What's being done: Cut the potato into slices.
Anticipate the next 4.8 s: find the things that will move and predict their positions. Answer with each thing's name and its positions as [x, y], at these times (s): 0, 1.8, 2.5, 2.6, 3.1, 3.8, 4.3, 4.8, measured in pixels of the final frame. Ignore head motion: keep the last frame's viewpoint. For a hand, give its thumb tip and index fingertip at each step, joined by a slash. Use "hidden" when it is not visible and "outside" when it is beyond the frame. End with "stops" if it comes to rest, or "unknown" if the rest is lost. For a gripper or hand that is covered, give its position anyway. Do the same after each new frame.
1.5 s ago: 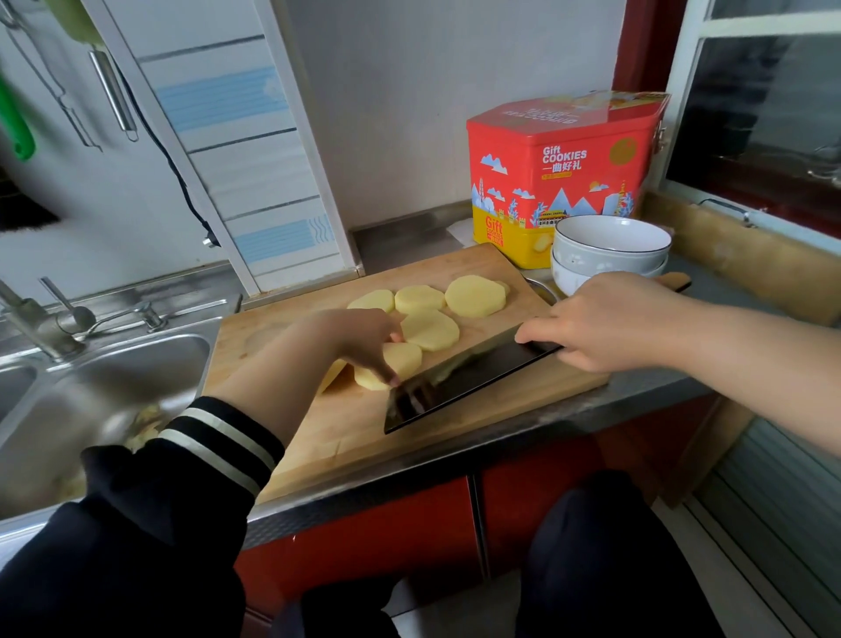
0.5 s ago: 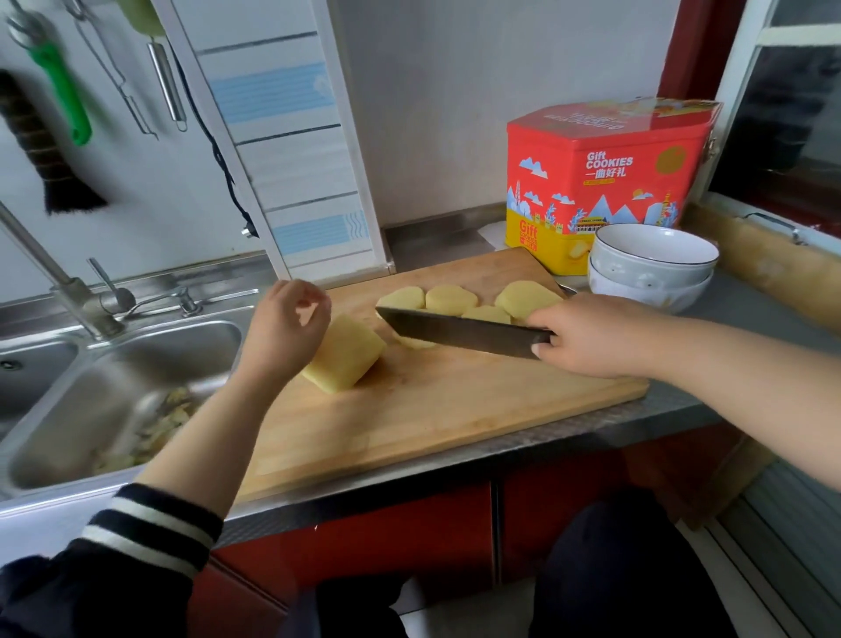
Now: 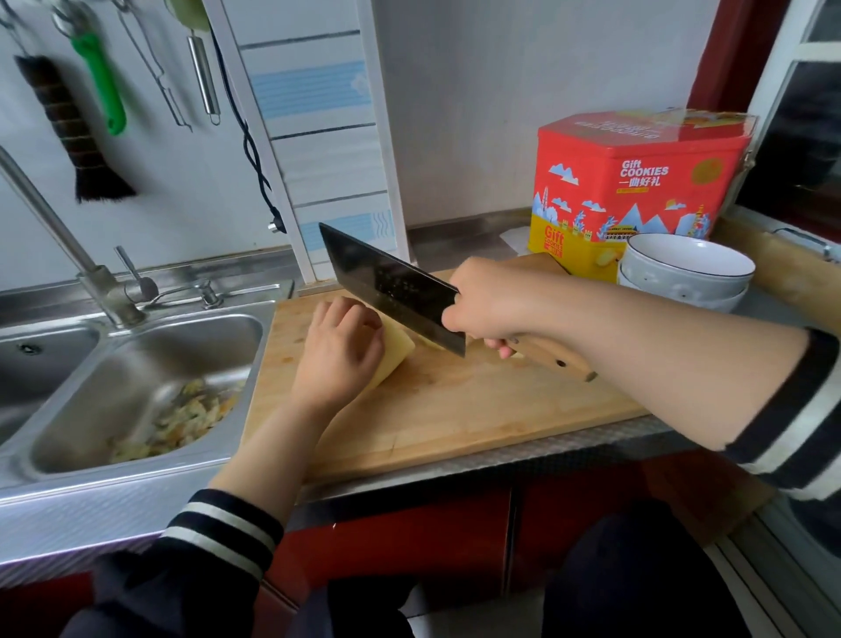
cleaver with wooden handle: [407, 292] [417, 335] [482, 326] [495, 335] [517, 365] [562, 386] [454, 286] [363, 291]
round potato slice: hidden hidden [450, 315] [458, 322] [477, 352] [461, 377] stops
left hand: [379, 329]/[373, 326] [372, 331]/[371, 325] [332, 270]/[336, 266] [369, 256]/[365, 246] [502, 369]/[483, 325] [467, 321]/[462, 307] [373, 333]/[364, 330] [371, 330]/[366, 328]
right hand: [456, 312]/[459, 319] [460, 360]/[466, 375] [537, 341]/[527, 316] [550, 344]/[537, 317] [592, 374]/[572, 345] [652, 380]/[622, 353] [499, 324]/[503, 321] [403, 318]/[411, 321]

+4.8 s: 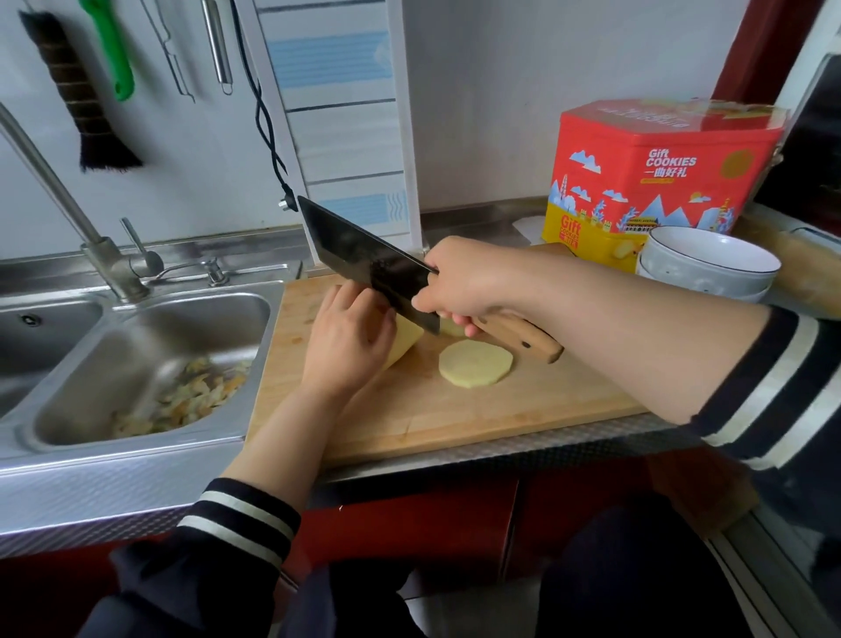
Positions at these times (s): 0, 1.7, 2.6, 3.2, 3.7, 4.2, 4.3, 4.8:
cleaver with wooden handle: [384, 271] [384, 296] [463, 270] [495, 360] [495, 341] [502, 342] [502, 337] [513, 280]
round potato slice: hidden hidden [492, 269] [518, 316] [518, 301] [497, 286] [473, 266] [396, 301]
left hand: [387, 313]/[381, 311] [386, 318]/[382, 310] [321, 271]/[331, 270] [525, 352]/[517, 271] [519, 332]/[502, 265] [491, 269]/[483, 256] [461, 246]/[455, 245] [357, 293]/[363, 285]
right hand: [423, 301]/[433, 305] [413, 331]/[420, 331] [510, 307]/[530, 278] [539, 378]/[573, 330] [541, 365]/[566, 315] [551, 372]/[573, 322] [554, 373]/[575, 321] [552, 313]/[564, 301]

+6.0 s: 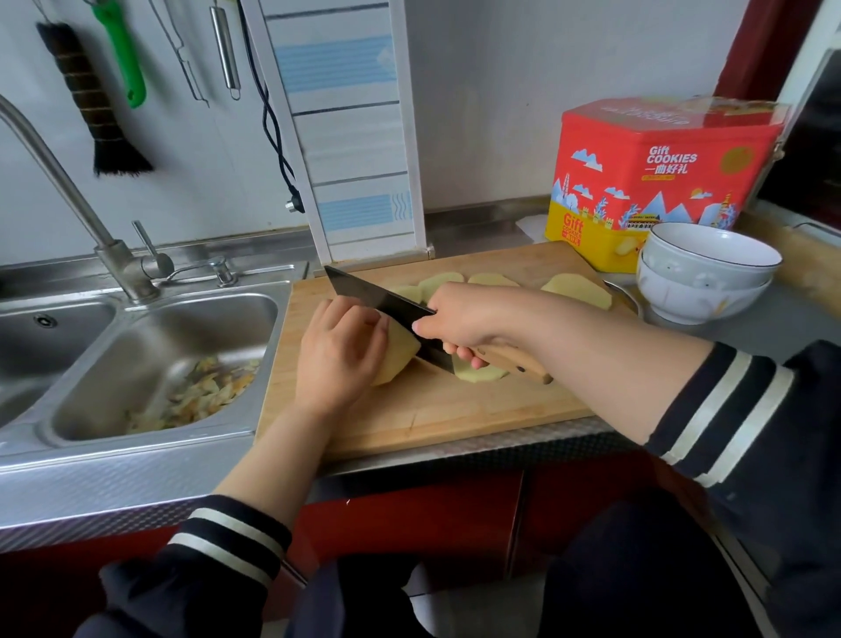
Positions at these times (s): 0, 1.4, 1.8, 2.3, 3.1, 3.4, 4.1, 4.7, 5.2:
cleaver with wooden handle: [398, 316] [382, 299] [391, 318] [407, 301] [497, 314] [509, 314] [529, 308] [517, 282] [450, 267]
peeled potato chunk: [389, 351] [390, 357] [391, 355] [392, 352] [411, 353] [411, 353] [411, 353] [411, 353] [396, 353]
round potato slice: hidden hidden hidden hidden [484, 281] [496, 287] [420, 260] [355, 302] [355, 302]
left hand: [379, 317]/[372, 322] [377, 320]/[374, 320] [377, 320]/[376, 320] [377, 318]/[371, 321] [496, 293]/[484, 228] [513, 306]/[502, 252] [445, 272]/[412, 234] [374, 259]/[363, 258] [388, 324]/[376, 328]
right hand: [421, 323]/[436, 341] [429, 322]/[436, 343] [437, 346]/[442, 368] [448, 331]/[454, 338] [516, 331]/[529, 291] [525, 337]/[543, 296] [561, 336]/[564, 297] [545, 303]/[552, 296] [485, 315]/[495, 321]

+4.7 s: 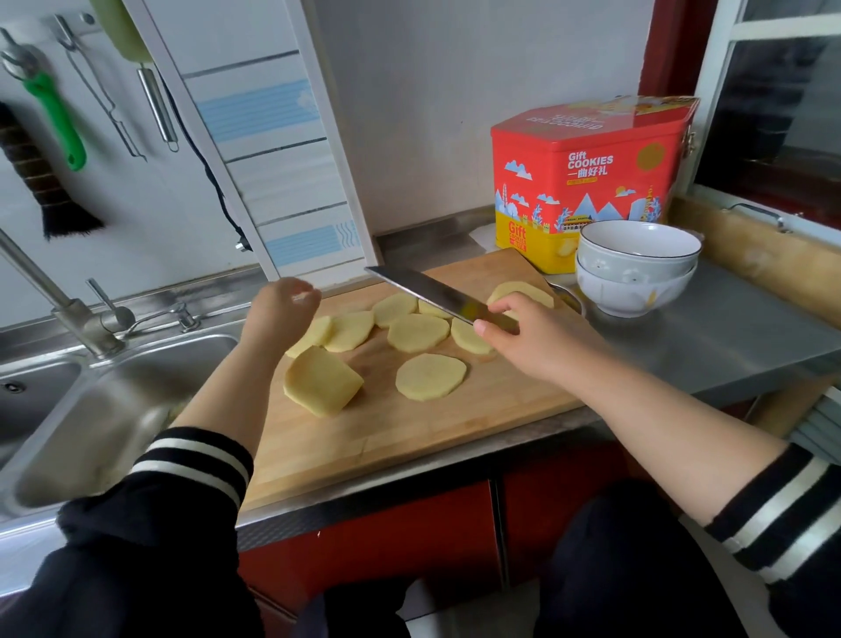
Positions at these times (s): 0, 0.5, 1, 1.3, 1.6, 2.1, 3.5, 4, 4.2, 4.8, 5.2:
cleaver with wooden handle: [449, 300] [373, 296] [318, 331] [307, 337] [308, 339] [313, 344] [311, 324] [292, 338] [291, 339] [303, 353] [316, 362]
thick potato slice: hidden hidden hidden hidden hidden hidden hidden hidden hidden [289, 327] [313, 333]
left hand: [317, 291]/[309, 290] [327, 356]/[319, 360] [311, 350]/[312, 361] [311, 351]/[312, 361] [311, 351]/[312, 362] [310, 352]/[310, 364] [307, 359]/[302, 367] [303, 361]/[306, 366] [304, 363]/[305, 368] [303, 366]/[306, 367] [302, 358]/[302, 366]
right hand: [475, 318]/[486, 309] [412, 338]/[422, 343] [369, 349]/[381, 358] [346, 351]/[367, 363] [358, 347]/[374, 369] [369, 352]/[379, 381] [361, 341]/[369, 353] [346, 354]/[351, 370] [347, 352]/[355, 374] [360, 372]/[365, 399] [372, 385]/[375, 403]

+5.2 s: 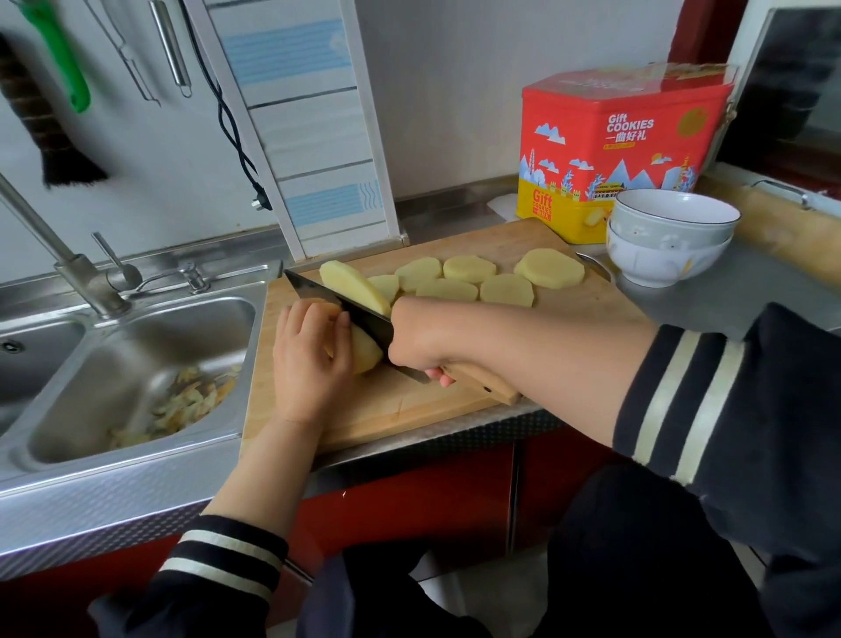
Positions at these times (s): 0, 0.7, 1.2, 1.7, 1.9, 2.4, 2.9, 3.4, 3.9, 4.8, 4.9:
cleaver with wooden handle: [357, 317] [417, 263] [458, 276] [479, 259] [474, 265] [476, 308] [478, 311] [468, 313] [466, 307] [460, 302] [454, 296]
peeled potato chunk: [355, 347] [353, 354] [343, 391] stops
round potato slice: hidden [418, 268] [442, 256] [395, 322] [391, 329] stops
thick potato slice: [355, 287] [440, 246] [467, 243] [494, 228] [484, 233] [486, 269] [489, 274] [467, 256] [393, 251] [318, 345] [318, 345]
left hand: [340, 314]/[338, 323] [376, 311]/[345, 270] [412, 260]/[406, 250] [377, 307]/[369, 313] [376, 252]/[360, 254] [475, 304]/[475, 228] [482, 307]/[477, 243] [470, 287]/[456, 235] [369, 234]/[373, 230] [346, 311]/[349, 301] [348, 299]/[358, 297]
right hand: [413, 343]/[417, 360] [447, 302]/[464, 275] [473, 297]/[488, 275] [504, 287]/[513, 256] [504, 292]/[511, 261] [502, 331]/[511, 292] [504, 337]/[513, 303] [514, 367]/[525, 331] [501, 335]/[508, 300] [501, 328]/[502, 302] [496, 325]/[499, 300]

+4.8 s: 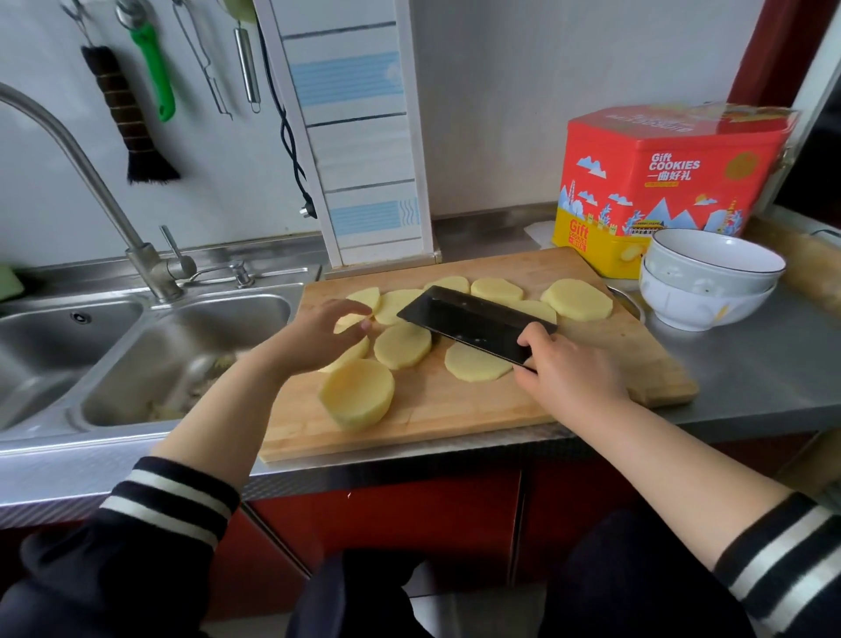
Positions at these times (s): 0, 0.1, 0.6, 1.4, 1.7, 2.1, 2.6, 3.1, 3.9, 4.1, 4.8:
cleaver with wooden handle: [480, 324] [475, 317] [477, 285] [404, 319] [400, 345] [383, 341] [380, 340] [390, 345] [387, 342] [368, 332] [397, 324]
peeled potato chunk: [357, 393] [357, 393] [357, 393] [387, 388] [379, 370] [370, 365] [373, 366] [373, 365] [375, 374] [373, 372] [384, 361]
round potato slice: [356, 306] [359, 303] [352, 296] [331, 301] stops
left hand: [370, 320]/[374, 310] [374, 309]/[384, 307] [366, 292]/[366, 283] [394, 391]/[379, 360] [371, 347]/[353, 342] [360, 357]/[348, 349] [366, 348]/[360, 350] [358, 342]/[356, 347] [365, 354]/[359, 358] [371, 355]/[359, 353] [375, 348]/[369, 342]
right hand: [517, 354]/[522, 328] [513, 350]/[519, 326] [512, 322]/[519, 311] [451, 341]/[448, 337] [435, 352]/[430, 353] [416, 342]/[429, 365] [414, 369]/[437, 368] [442, 370]/[437, 355] [443, 354]/[451, 348] [405, 340]/[423, 338] [434, 333]/[445, 343]

